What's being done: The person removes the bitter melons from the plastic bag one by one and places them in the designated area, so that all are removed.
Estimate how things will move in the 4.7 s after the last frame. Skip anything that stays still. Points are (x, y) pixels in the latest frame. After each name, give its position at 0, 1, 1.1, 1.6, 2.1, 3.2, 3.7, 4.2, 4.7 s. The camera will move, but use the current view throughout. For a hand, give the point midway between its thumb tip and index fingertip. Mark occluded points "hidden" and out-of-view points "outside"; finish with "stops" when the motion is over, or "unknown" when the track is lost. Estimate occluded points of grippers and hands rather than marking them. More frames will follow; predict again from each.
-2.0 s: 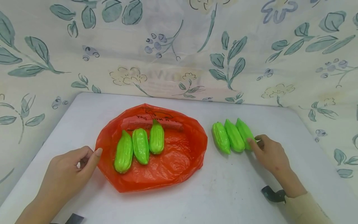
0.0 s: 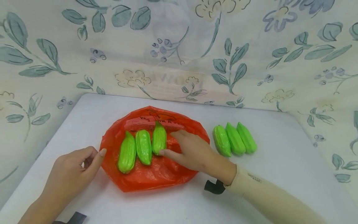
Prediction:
green bitter melon: (159, 139) (160, 138) (160, 138) (160, 136) (160, 140) (166, 141) (183, 143) (219, 150) (233, 165)
right hand: (156, 144) (155, 148) (154, 149) (157, 149) (159, 153) (165, 150) (181, 155) (213, 161) (227, 175)

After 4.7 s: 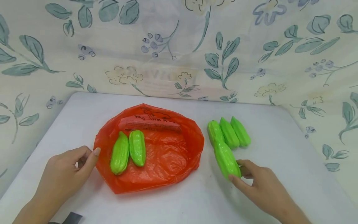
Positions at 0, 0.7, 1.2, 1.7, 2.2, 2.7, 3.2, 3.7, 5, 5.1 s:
right hand: (221, 170) (221, 174) (221, 174) (219, 173) (222, 166) (214, 156) (180, 154) (149, 149) (130, 145) (130, 145)

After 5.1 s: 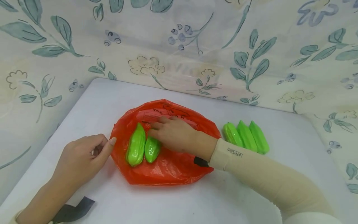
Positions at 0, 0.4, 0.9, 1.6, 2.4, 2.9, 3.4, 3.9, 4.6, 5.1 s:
green bitter melon: (153, 147) (152, 147) (157, 148) (161, 150) (170, 158) (177, 162) (190, 166) (211, 164) (250, 160) (268, 158)
right hand: (146, 138) (148, 139) (153, 141) (160, 147) (170, 156) (177, 161) (189, 166) (206, 164) (241, 159) (257, 160)

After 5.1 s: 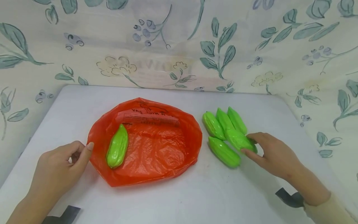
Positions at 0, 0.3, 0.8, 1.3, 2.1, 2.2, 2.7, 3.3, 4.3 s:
green bitter melon: (241, 141) (242, 144) (242, 148) (240, 148) (238, 146) stops
right hand: (234, 145) (235, 147) (235, 151) (234, 149) (159, 141) (144, 142) (116, 152) (110, 149) (112, 148)

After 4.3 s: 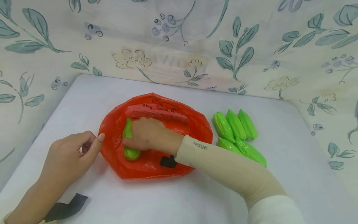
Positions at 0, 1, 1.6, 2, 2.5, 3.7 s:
green bitter melon: (130, 139) (142, 147) (151, 148) (162, 149) (186, 143) (263, 138)
right hand: (123, 141) (134, 150) (145, 151) (155, 152) (178, 144) (254, 138)

